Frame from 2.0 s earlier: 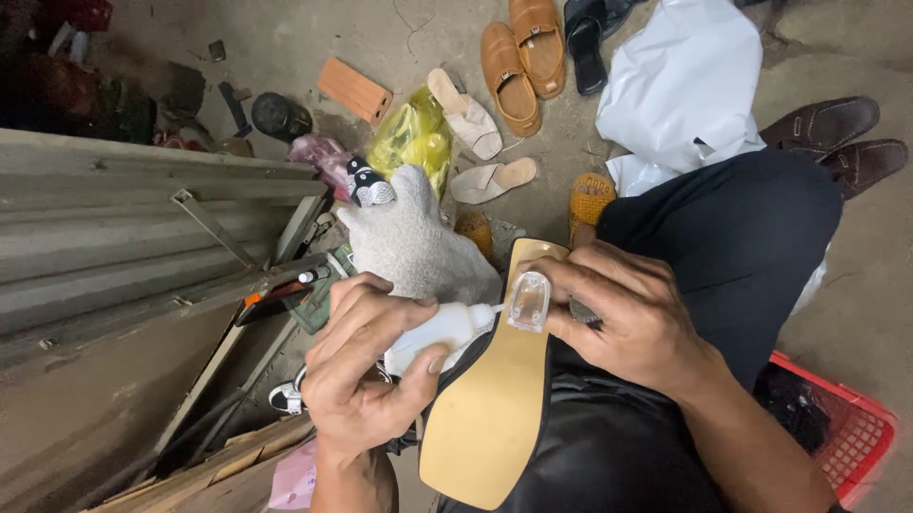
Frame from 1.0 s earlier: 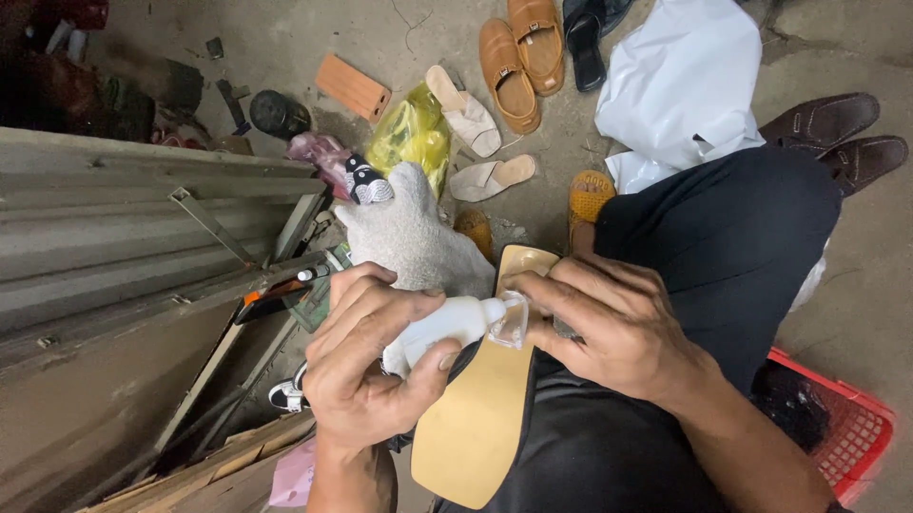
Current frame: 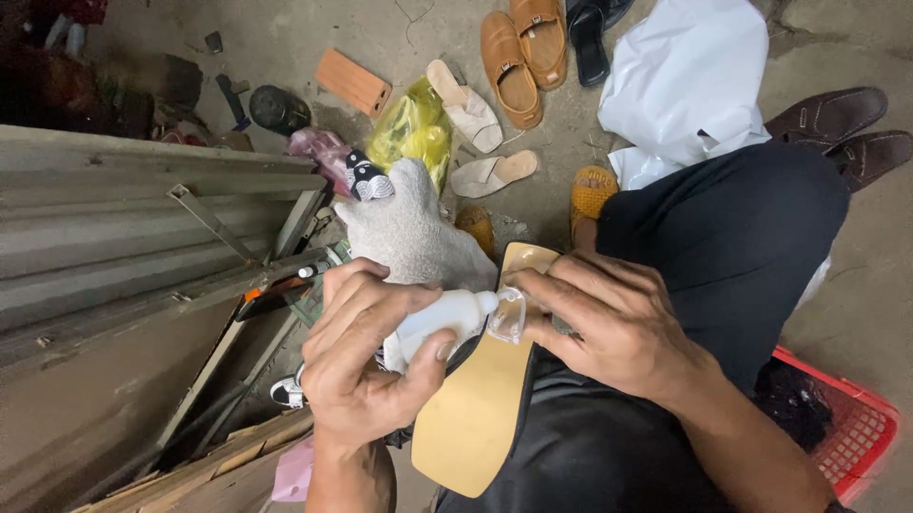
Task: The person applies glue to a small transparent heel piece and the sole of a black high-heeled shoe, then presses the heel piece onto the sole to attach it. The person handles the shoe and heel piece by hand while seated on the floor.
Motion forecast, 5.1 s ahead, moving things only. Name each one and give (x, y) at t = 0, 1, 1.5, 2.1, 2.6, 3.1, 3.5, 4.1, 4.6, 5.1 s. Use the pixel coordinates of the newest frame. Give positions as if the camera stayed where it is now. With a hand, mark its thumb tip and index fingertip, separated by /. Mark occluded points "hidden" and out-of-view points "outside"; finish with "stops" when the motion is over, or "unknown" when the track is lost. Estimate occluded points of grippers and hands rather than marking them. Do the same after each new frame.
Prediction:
black high-heeled shoe with tan sole and clear heel: (485, 373) (485, 371) (486, 365) (489, 367) (490, 367) (490, 366) (493, 367) (495, 358) (493, 357) (487, 353)
small dark U-shaped heel piece: (562, 325) (562, 323) (564, 322) (567, 318) (568, 318) (574, 314) (580, 309) (584, 299) (582, 299) (573, 304)
left hand: (454, 333)/(434, 299) (452, 329)/(429, 294) (459, 323)/(439, 291) (449, 327)/(430, 291) (451, 319)/(433, 280) (446, 318)/(428, 281) (443, 318)/(428, 283) (440, 323)/(427, 290) stops
right hand: (514, 304)/(521, 279) (515, 305)/(522, 280) (516, 302)/(523, 277) (519, 300)/(526, 271) (519, 299)/(526, 277) (522, 300)/(529, 269) (527, 298)/(534, 264) (527, 286)/(542, 255) (525, 281)/(540, 253) (522, 292)/(529, 260)

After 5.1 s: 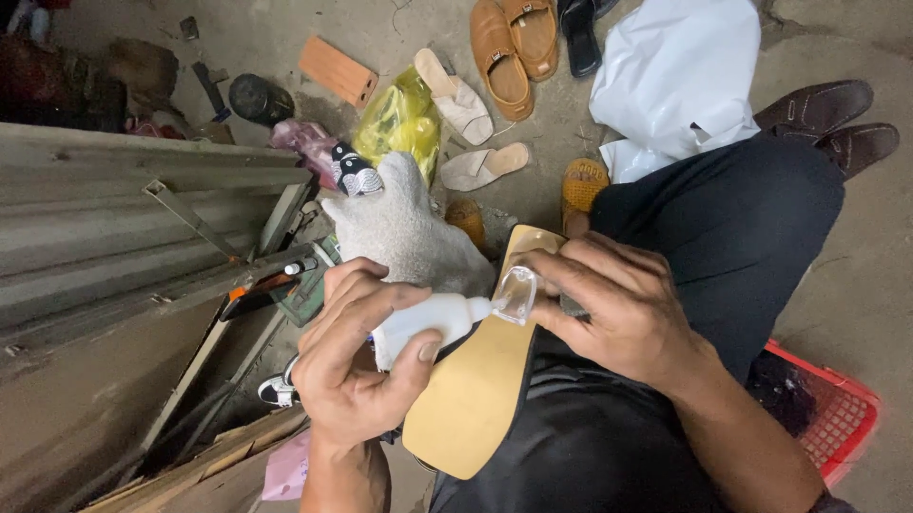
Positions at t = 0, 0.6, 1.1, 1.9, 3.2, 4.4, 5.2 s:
black high-heeled shoe with tan sole and clear heel: (485, 356) (481, 359) (482, 355) (487, 352) (504, 358) (470, 349) (449, 329)
white plastic glue bottle: (428, 323) (453, 309) (449, 318) (453, 323) (425, 331) (419, 322) (358, 311)
small dark U-shaped heel piece: (572, 305) (566, 309) (567, 307) (570, 299) (577, 292) (540, 288) (507, 276)
left hand: (436, 336)/(419, 296) (464, 321)/(442, 283) (459, 327)/(443, 294) (465, 335)/(449, 297) (429, 343)/(415, 308) (432, 330)/(411, 300) (352, 329)/(341, 291)
right hand: (519, 293)/(527, 260) (515, 290)/(524, 267) (514, 291)/(523, 264) (517, 281)/(530, 254) (523, 283)/(534, 254) (494, 279)/(498, 251) (474, 271)/(468, 242)

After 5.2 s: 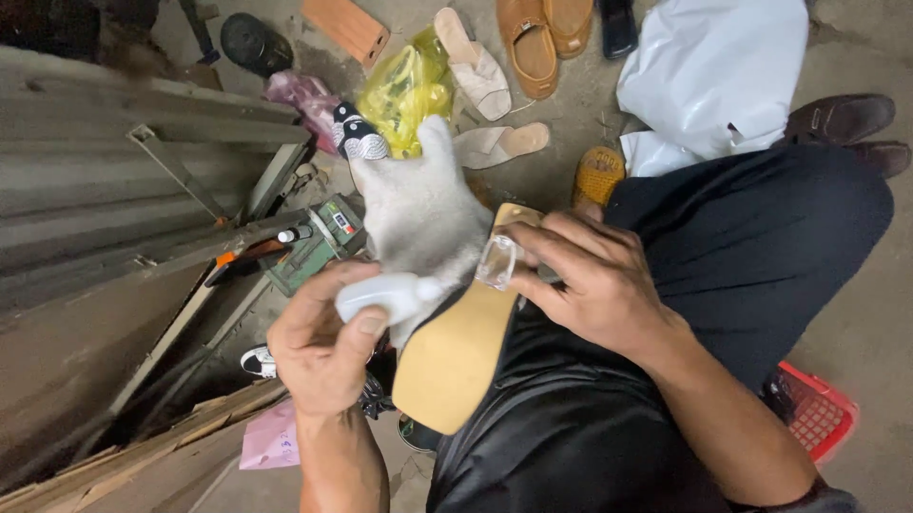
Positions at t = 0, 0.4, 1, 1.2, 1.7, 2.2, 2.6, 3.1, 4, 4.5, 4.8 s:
black high-heeled shoe with tan sole and clear heel: (471, 321) (432, 274) (434, 272) (423, 273) (418, 274) (421, 256) stops
white plastic glue bottle: (384, 298) (325, 291) (324, 295) (321, 297) (331, 303) (388, 320) (430, 309) (445, 305) (449, 302) stops
small dark U-shaped heel piece: (548, 272) (493, 245) (507, 254) (495, 270) (535, 255) (521, 261) (512, 284) (523, 276) (525, 288) (533, 282) (530, 281)
left hand: (377, 317)/(365, 274) (319, 309)/(310, 267) (317, 318)/(306, 272) (314, 321)/(304, 272) (325, 328)/(312, 278) (394, 350)/(357, 299) (433, 336)/(397, 287) (448, 330)/(418, 286) (460, 321)/(429, 279) (459, 315)/(431, 280) (464, 312)/(433, 275)
right hand: (509, 262)/(509, 232) (460, 242)/(463, 216) (480, 257)/(471, 220) (467, 265)/(462, 238) (511, 271)/(512, 228) (550, 282)/(504, 256) (546, 306)/(529, 294) (550, 297)/(537, 276) (545, 309)/(512, 265) (549, 300)/(525, 252) (544, 306)/(527, 251)

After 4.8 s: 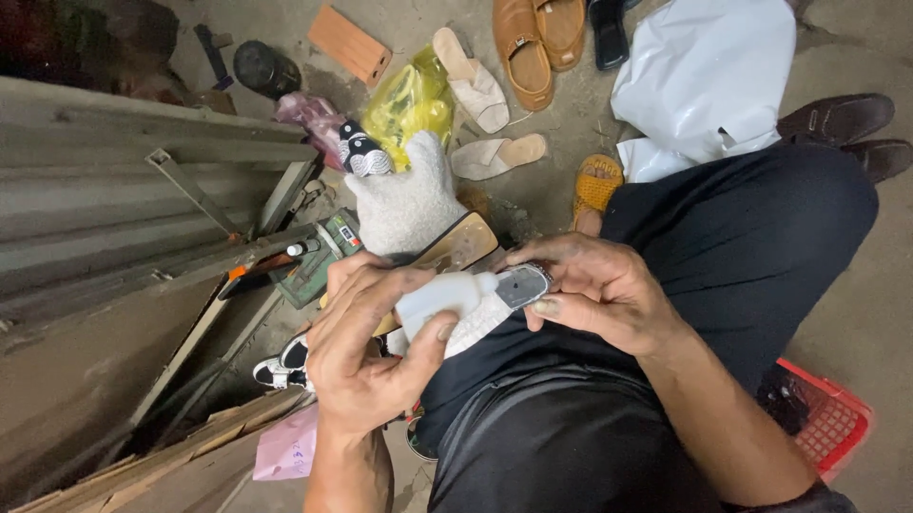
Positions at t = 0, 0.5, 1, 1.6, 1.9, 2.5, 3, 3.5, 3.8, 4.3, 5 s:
white plastic glue bottle: (442, 301) (442, 299) (449, 293) (440, 294) (447, 291) (453, 292) (469, 297) (475, 292) (473, 293) (475, 293) (478, 302)
small dark U-shaped heel piece: (521, 285) (524, 279) (532, 274) (533, 269) (534, 271) (525, 283) (525, 283) (527, 277) (530, 269) (532, 273) (539, 257)
left hand: (453, 315)/(424, 280) (454, 314)/(424, 276) (460, 308)/(433, 271) (452, 304)/(423, 277) (463, 301)/(436, 277) (468, 305)/(440, 274) (489, 311)/(459, 277) (492, 307)/(465, 273) (490, 306)/(463, 272) (495, 303)/(466, 272) (501, 313)/(474, 275)
right hand: (535, 309)/(517, 257) (534, 303)/(516, 253) (545, 298)/(527, 252) (548, 293)/(531, 248) (549, 292)/(528, 247) (536, 305)/(517, 258) (536, 302)/(516, 256) (543, 294)/(515, 250) (550, 283)/(520, 243) (552, 287)/(518, 248) (562, 271)/(528, 237)

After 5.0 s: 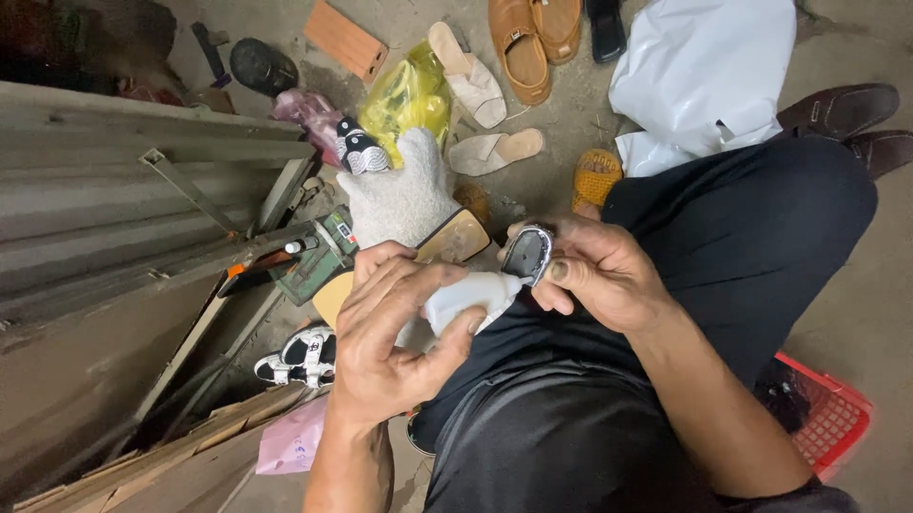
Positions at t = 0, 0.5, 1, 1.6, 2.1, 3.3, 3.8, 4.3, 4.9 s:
black high-heeled shoe with tan sole and clear heel: (412, 261) (412, 261) (412, 261) (412, 261) (412, 261) (412, 261) (444, 307) (504, 364) (402, 367)
white plastic glue bottle: (466, 299) (451, 298) (389, 276) (241, 339) (326, 285) (307, 276) (307, 276) (307, 276) hidden
small dark U-shaped heel piece: (528, 254) (533, 252) (541, 246) (599, 228) (617, 228) (508, 157) (493, 140) (497, 201) (503, 249)
left hand: (485, 311)/(458, 273) (465, 312)/(440, 277) (387, 307)/(358, 254) (249, 341)/(236, 333) (326, 284)/(314, 287) (282, 310)/(320, 284) (357, 344)/(375, 333) (468, 352)/(530, 319) (413, 407)/(361, 326)
right hand: (550, 268)/(517, 233) (556, 268)/(522, 228) (565, 263)/(531, 226) (613, 247)/(583, 204) (627, 249)/(608, 212) (519, 170)/(519, 177) (506, 152)/(507, 161) (513, 214)/(509, 207) (528, 270)/(505, 243)

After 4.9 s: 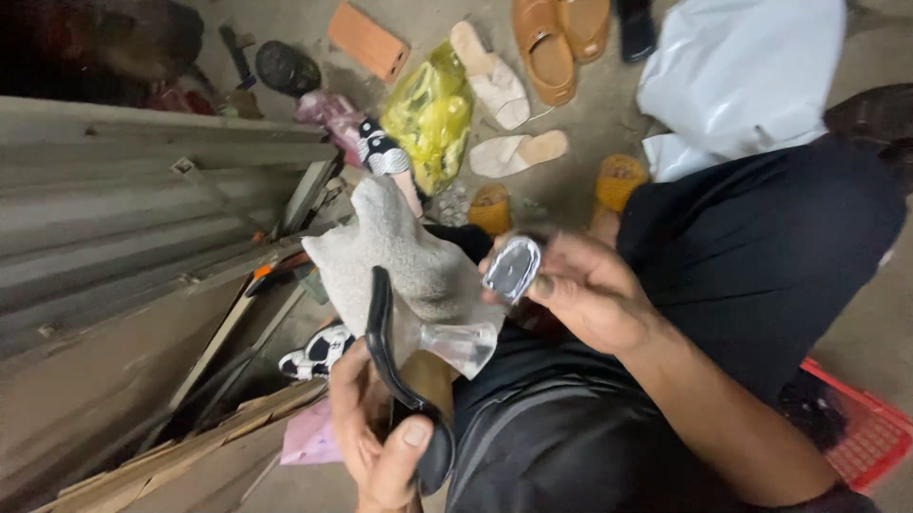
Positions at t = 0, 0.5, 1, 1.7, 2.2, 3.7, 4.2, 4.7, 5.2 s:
black high-heeled shoe with tan sole and clear heel: (411, 379) (401, 371) (407, 354) (410, 347) (416, 328) (434, 301) (432, 301) (443, 280) (457, 270)
small dark U-shaped heel piece: (512, 268) (466, 302) (471, 294) (471, 291) (481, 276) (492, 259) (493, 260) (498, 240) (523, 233)
left hand: (418, 425)/(371, 338) (434, 400)/(356, 353) (443, 380)/(366, 331) (446, 377)/(370, 328) (452, 361)/(379, 305) (465, 337)/(398, 280) (467, 342)/(400, 287) (474, 316)/(417, 256) (487, 321)/(425, 257)
right hand: (537, 289)/(514, 261) (485, 320)/(457, 275) (489, 315)/(466, 265) (494, 312)/(473, 262) (500, 293)/(482, 251) (507, 275)/(493, 237) (508, 277)/(490, 239) (515, 259)/(504, 211) (542, 253)/(526, 222)

